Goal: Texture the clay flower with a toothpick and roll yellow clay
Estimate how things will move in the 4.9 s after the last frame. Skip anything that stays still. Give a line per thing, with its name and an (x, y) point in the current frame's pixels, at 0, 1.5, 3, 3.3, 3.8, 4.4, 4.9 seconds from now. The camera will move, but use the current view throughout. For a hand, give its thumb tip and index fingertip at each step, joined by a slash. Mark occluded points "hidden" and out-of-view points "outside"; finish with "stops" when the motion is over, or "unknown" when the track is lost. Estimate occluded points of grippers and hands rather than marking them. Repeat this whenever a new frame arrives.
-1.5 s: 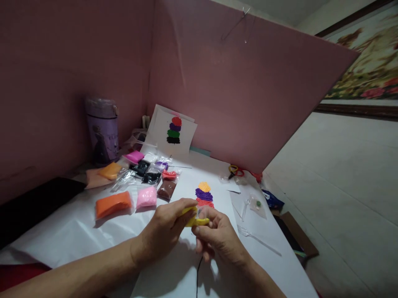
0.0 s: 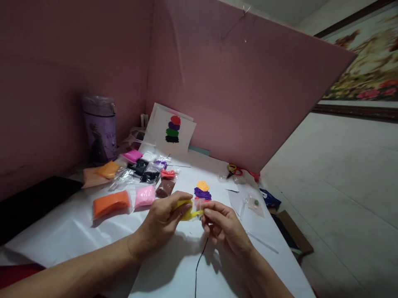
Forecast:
bag of yellow clay: (188, 211) (183, 211) (179, 204) (179, 203) (180, 202) (179, 201) (183, 204)
small piece of yellow clay: (200, 213) (215, 215) (218, 200) (209, 205) (210, 208) (209, 206) hidden
left hand: (188, 204)/(193, 203) (194, 199)/(189, 204) (189, 192)/(183, 195) (189, 191)/(184, 195) (190, 190)/(184, 192) (189, 191)/(183, 192) (192, 196)/(187, 194)
right hand: (203, 207)/(199, 208) (204, 210)/(203, 218) (221, 194)/(209, 197) (213, 199)/(204, 200) (217, 199)/(203, 209) (210, 204)/(201, 200) (206, 205)/(205, 208)

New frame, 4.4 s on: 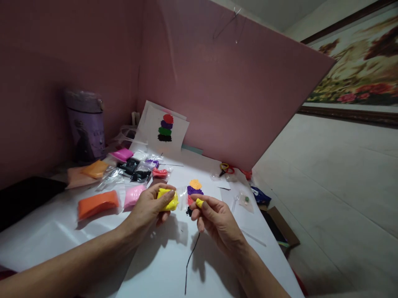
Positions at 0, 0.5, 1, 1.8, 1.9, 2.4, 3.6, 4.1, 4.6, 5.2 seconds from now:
bag of yellow clay: (169, 199) (174, 202) (176, 206) (177, 211) (177, 212) (178, 212) (177, 216) (177, 218) (176, 211) (173, 199)
small piece of yellow clay: (200, 203) hidden hidden hidden hidden hidden (208, 222) (207, 221) (196, 204) hidden
left hand: (179, 188)/(174, 191) (182, 193)/(178, 192) (183, 198)/(181, 196) (187, 202)/(184, 203) (189, 203)/(185, 204) (187, 201)/(185, 204) (190, 207)/(185, 210) (191, 210)/(185, 211) (187, 203)/(183, 205) (184, 194)/(177, 190)
right hand: (200, 201)/(192, 198) (197, 202)/(196, 205) (187, 213)/(184, 213) (185, 219)/(180, 215) (185, 219)/(181, 220) (186, 219)/(181, 216) (191, 211)/(190, 218) (190, 210)/(191, 217) (197, 202)/(194, 208) (198, 196)/(195, 201)

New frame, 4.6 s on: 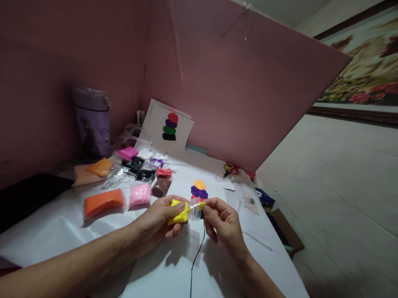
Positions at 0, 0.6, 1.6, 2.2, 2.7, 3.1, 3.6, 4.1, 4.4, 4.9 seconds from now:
bag of yellow clay: (181, 212) (178, 198) (183, 221) (183, 226) (185, 231) (189, 226) (185, 224) (182, 229) stops
small piece of yellow clay: (202, 205) hidden hidden (213, 216) (212, 216) (212, 216) (212, 217) (211, 220) (211, 221) (211, 217)
left hand: (192, 204)/(188, 206) (189, 195)/(182, 190) (193, 205)/(191, 201) (195, 209)/(188, 212) (196, 214)/(191, 218) (196, 212)/(193, 210) (194, 211)/(190, 209) (197, 215)/(191, 216) (196, 219)/(189, 218) (195, 212)/(189, 214)
right hand: (203, 204)/(200, 209) (204, 197)/(200, 202) (199, 213)/(203, 220) (197, 212)/(198, 216) (198, 214)/(201, 220) (203, 210)/(205, 217) (196, 214)/(201, 215) (194, 216)/(199, 221) (193, 217)/(200, 225) (195, 215)/(200, 220)

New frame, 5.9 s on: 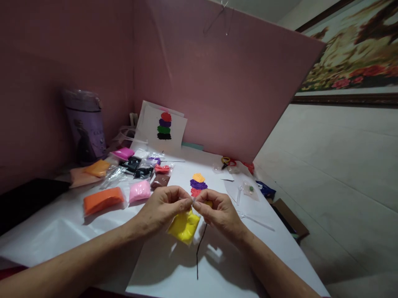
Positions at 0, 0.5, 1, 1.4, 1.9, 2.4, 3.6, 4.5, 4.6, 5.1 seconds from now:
bag of yellow clay: (184, 225) (183, 227) (179, 205) (135, 161) (122, 175) stops
small piece of yellow clay: hidden hidden hidden (215, 190) (216, 191) hidden (198, 179) (189, 188) stops
left hand: (197, 202)/(189, 206) (196, 204)/(189, 208) (185, 182)/(179, 185) (125, 147)/(124, 146) (158, 178)/(165, 182) (165, 178)/(164, 184) (202, 179)/(199, 183) (194, 188)/(193, 187) (195, 191)/(193, 186) (194, 191)/(192, 184)
right hand: (193, 202)/(199, 210) (193, 204)/(201, 211) (202, 187)/(202, 198) (207, 183)/(205, 186) (206, 183)/(205, 190) (209, 181)/(204, 188) (227, 172)/(211, 183) (244, 170)/(226, 180) (243, 171)/(226, 181) (235, 174)/(220, 184)

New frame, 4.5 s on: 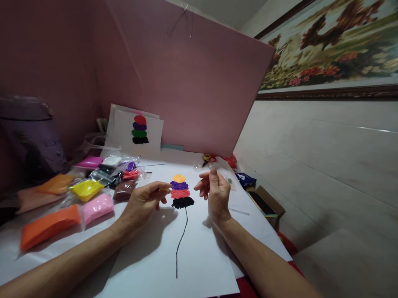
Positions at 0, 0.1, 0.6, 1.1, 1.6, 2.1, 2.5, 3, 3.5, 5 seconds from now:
left hand: (170, 190)/(170, 189) (171, 193)/(170, 189) (170, 193)/(169, 186) (170, 194)/(173, 189) (171, 192)/(172, 192) (173, 195)/(174, 192) (173, 191)/(168, 204) (176, 197)/(169, 201) (176, 196)/(167, 200) (173, 185)/(165, 205)
right hand: (214, 166)/(201, 178) (213, 166)/(201, 178) (207, 170)/(196, 182) (205, 173)/(194, 184) (206, 173)/(195, 184) (203, 174)/(193, 185) (200, 177)/(190, 189) (200, 177)/(190, 188) (204, 174)/(194, 186) (206, 170)/(210, 174)

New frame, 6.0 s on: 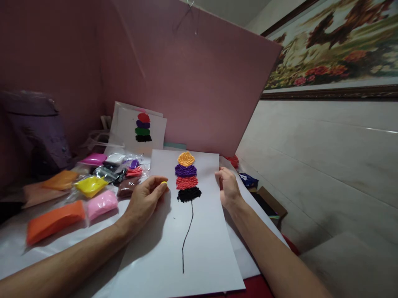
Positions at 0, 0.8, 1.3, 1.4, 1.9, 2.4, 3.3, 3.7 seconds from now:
left hand: (171, 182)/(168, 182) (175, 188)/(167, 187) (174, 186)/(171, 182) (174, 188)/(168, 185) (172, 183)/(171, 182) (169, 179)/(168, 194) (170, 180)/(171, 187) (173, 183)/(166, 192)
right hand: (216, 176)/(223, 176) (215, 174)/(219, 174) (214, 175)/(218, 173) (214, 175)/(218, 173) (214, 175)/(218, 173) (213, 175)/(215, 172) (213, 176)/(216, 173) (213, 176)/(218, 174)

